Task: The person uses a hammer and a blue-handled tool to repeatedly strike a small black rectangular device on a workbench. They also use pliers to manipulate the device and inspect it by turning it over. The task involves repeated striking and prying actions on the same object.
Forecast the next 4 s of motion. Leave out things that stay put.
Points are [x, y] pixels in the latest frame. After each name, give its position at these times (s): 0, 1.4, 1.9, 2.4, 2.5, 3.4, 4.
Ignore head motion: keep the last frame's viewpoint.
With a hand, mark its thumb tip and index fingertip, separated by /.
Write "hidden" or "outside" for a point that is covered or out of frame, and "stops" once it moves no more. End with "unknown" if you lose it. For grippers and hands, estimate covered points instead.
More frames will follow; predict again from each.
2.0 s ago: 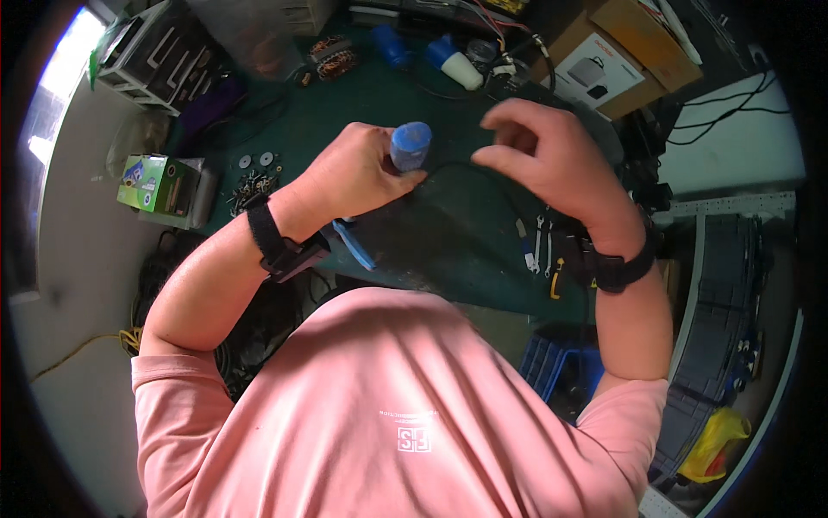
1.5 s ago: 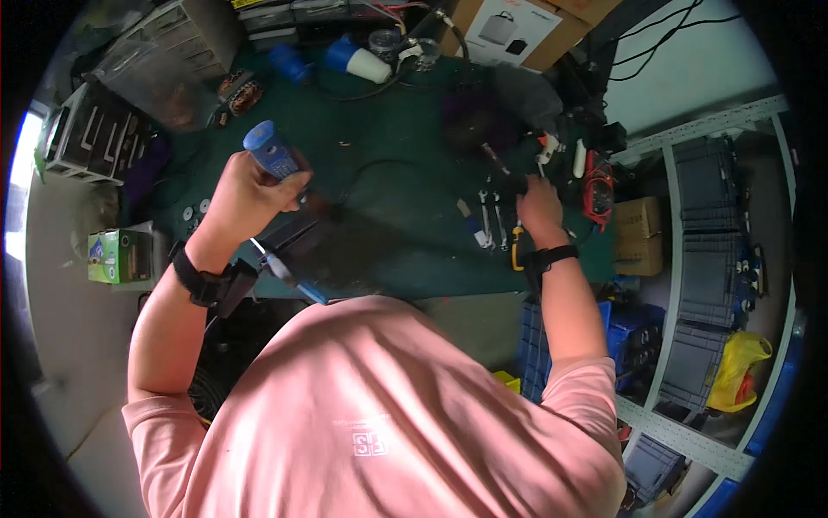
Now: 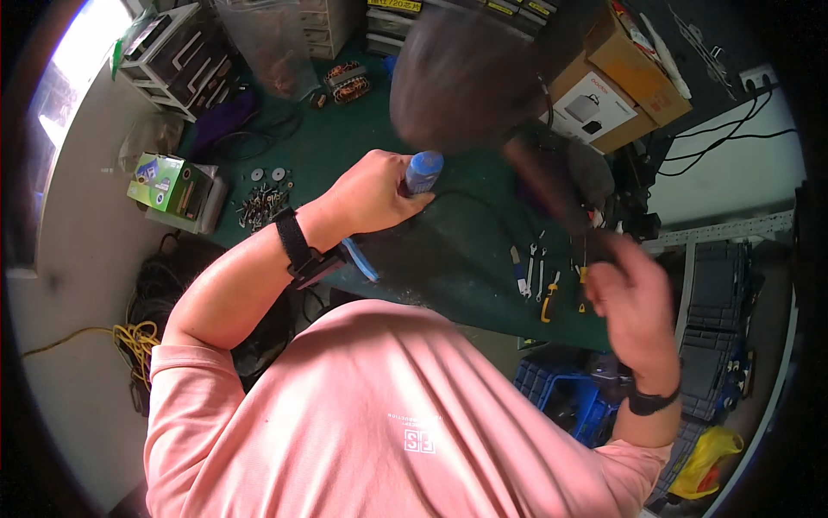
blue-handled scraper: [419, 175] [445, 178] [397, 133] [364, 139] [370, 141] [453, 192] [509, 268]
black rubber mallet: [507, 140] [535, 160] [558, 213] [568, 196] stops
left hand: [426, 200]/[413, 187] [446, 203]/[434, 187] [414, 148]/[404, 149] [382, 146]/[383, 134] [390, 152]/[387, 139] [452, 210]/[452, 200] [305, 239]/[301, 227]
right hand: [597, 264]/[586, 239] [578, 280]/[568, 269] [585, 274]/[595, 265] [582, 244]/[594, 240] [579, 240]/[592, 236] [473, 229]/[481, 179] [506, 299]/[520, 273]

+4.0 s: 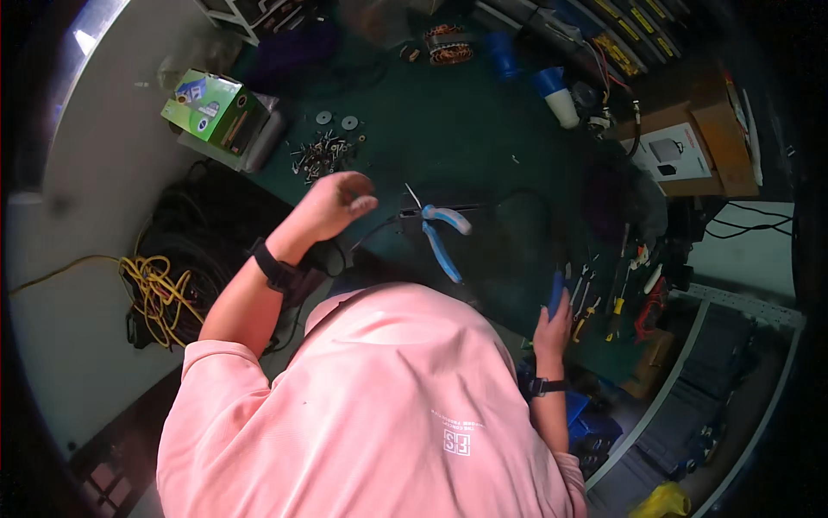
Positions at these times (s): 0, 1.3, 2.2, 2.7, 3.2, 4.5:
blue-handled needle-nose pliers: [431, 223] [447, 223] [457, 221] [461, 224] [460, 230] hidden
black rectangular charger with cables: [440, 219] [450, 203] [458, 203] [462, 199] [448, 196] [468, 229]
left hand: [373, 204]/[369, 189] [422, 230]/[414, 181] [439, 223]/[429, 196] [442, 223]/[423, 182] [433, 218]/[413, 186] [424, 250]/[426, 199]
right hand: [546, 309]/[567, 288] [466, 222]/[474, 221] [478, 223]/[483, 217] [482, 229]/[487, 227] [513, 227]/[528, 236] [489, 241]/[502, 202]

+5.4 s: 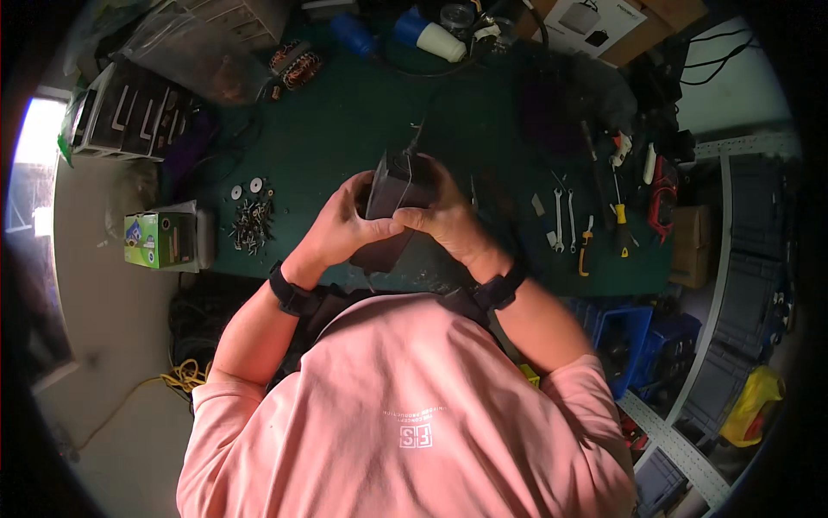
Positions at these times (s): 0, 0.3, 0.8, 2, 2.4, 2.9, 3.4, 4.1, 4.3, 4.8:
black rectangular charger with cables: [393, 207] [394, 214] [395, 215] [392, 198] [396, 198] [374, 186] [366, 212] [381, 197] [370, 203] [370, 203]
left hand: [404, 230]/[388, 181] [400, 231]/[393, 183] [393, 243]/[387, 182] [399, 237]/[377, 162] [393, 244]/[366, 171] [346, 199]/[369, 186] [333, 186]/[355, 203] [354, 238]/[337, 179] [351, 242]/[330, 179] [337, 235]/[329, 190]
right hand: [391, 222]/[407, 158] [398, 220]/[400, 165] [399, 233]/[406, 162] [381, 220]/[410, 161] [388, 205]/[411, 163] [398, 180]/[409, 147] [402, 192]/[379, 174] [464, 186]/[464, 142] [543, 215]/[552, 190] [603, 242]/[615, 232]

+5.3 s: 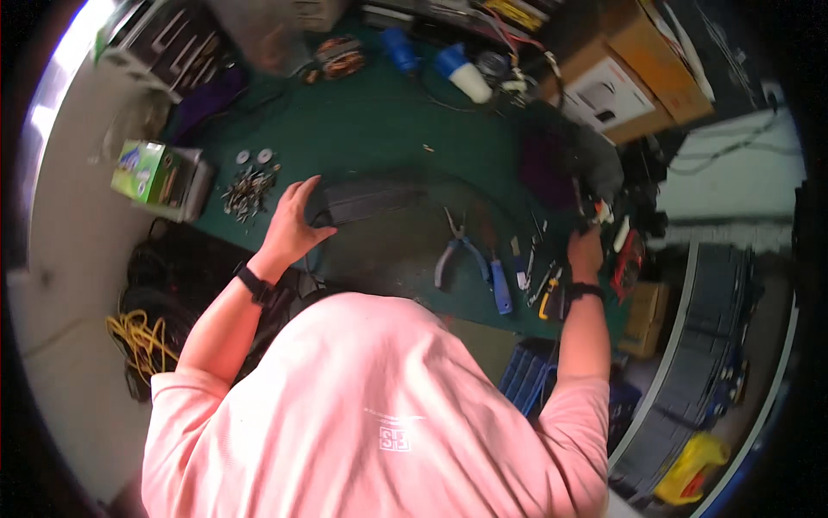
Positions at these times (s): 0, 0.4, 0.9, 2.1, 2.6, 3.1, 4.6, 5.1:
black rubber mallet: [576, 184] [614, 181] [391, 212] [373, 213] [459, 187] [493, 175] [468, 193] [418, 192]
left hand: [329, 232]/[318, 176] [328, 233]/[315, 208] [322, 227]/[318, 229] [319, 226]/[316, 228] [331, 230]/[312, 186] [343, 229]/[331, 181] [339, 227]/[336, 187] [344, 227]/[336, 187]
right hand: [577, 228]/[588, 224] [595, 241]/[589, 246] [422, 269]/[433, 262] [407, 255]/[427, 257] [476, 249]/[481, 264] [484, 254]/[485, 263] [480, 256]/[482, 267] [436, 260]/[445, 255]

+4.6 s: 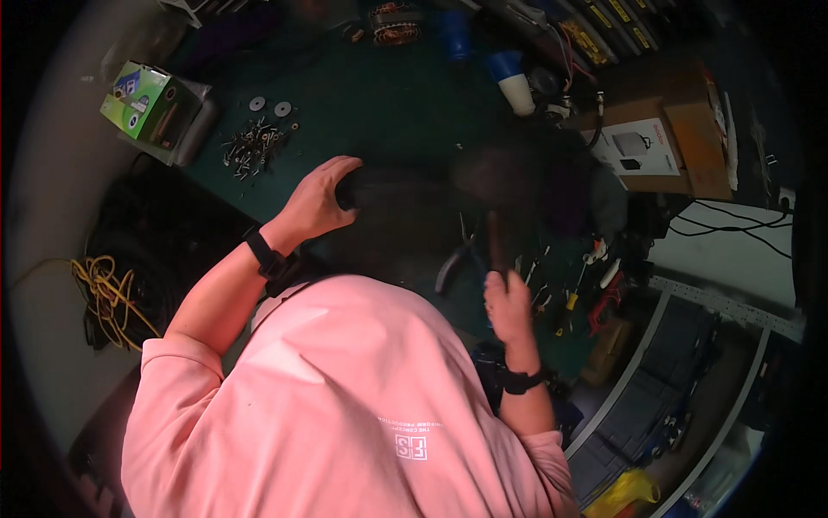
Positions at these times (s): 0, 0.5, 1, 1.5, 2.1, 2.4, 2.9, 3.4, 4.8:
black rubber mallet: [493, 207] [455, 199] [469, 191] [417, 200] [497, 160] [538, 171] [520, 165] stops
black rectangular charger with cables: [397, 190] [384, 186] [384, 186] [384, 186] [384, 186] [390, 193] [386, 198] [382, 189] [376, 189]
left hand: [351, 209]/[357, 164] [355, 208]/[356, 163] [356, 205]/[354, 163] [354, 205]/[354, 163] [352, 205]/[355, 163] [340, 209]/[352, 167] [335, 212]/[350, 169] [335, 209]/[347, 164] [323, 211]/[328, 148]
right hand: [489, 272]/[486, 282] [458, 274]/[463, 268] [471, 259]/[473, 260] [447, 263]/[453, 259] [488, 250]/[485, 257] [545, 227]/[556, 229] [533, 209]/[547, 205] [418, 216]/[424, 172] [486, 309]/[501, 298]

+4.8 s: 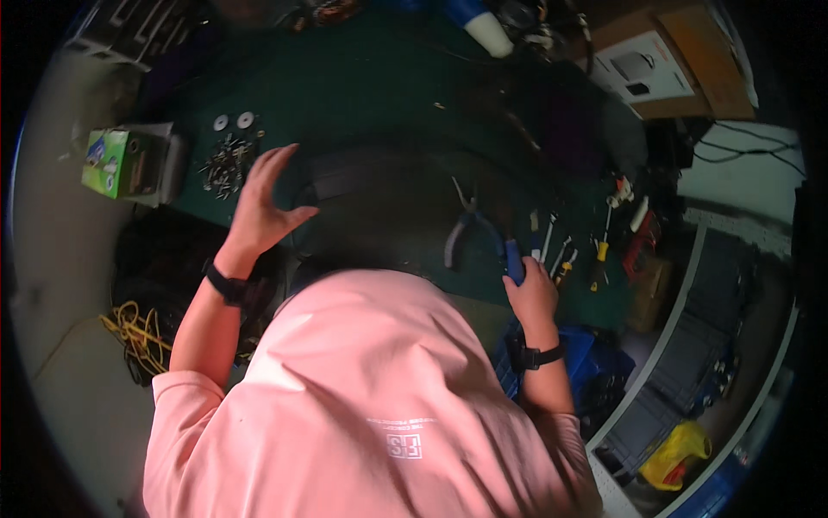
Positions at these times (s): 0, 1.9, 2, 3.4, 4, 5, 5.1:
blue-handled scraper: [511, 249] [344, 155] [340, 156] [377, 116] [375, 132] [386, 105] [383, 104]
black rubber mallet: [512, 120] [512, 120] [512, 120] [512, 120] [512, 120] [626, 11] [545, 22]
black rectangular charger with cables: [356, 174] [358, 163] [356, 162] hidden [400, 185] stops
left hand: [307, 209]/[295, 146] [337, 199]/[325, 137] [340, 197]/[326, 130] [434, 132]/[411, 135] [420, 134]/[396, 145] [432, 117]/[406, 125] [431, 117]/[406, 123]
right hand: [509, 275]/[524, 261] [360, 164]/[378, 130] [356, 165]/[376, 132] [459, 132]/[468, 75] [557, 208]/[573, 196] [675, 183]/[661, 177] [664, 212]/[654, 197]

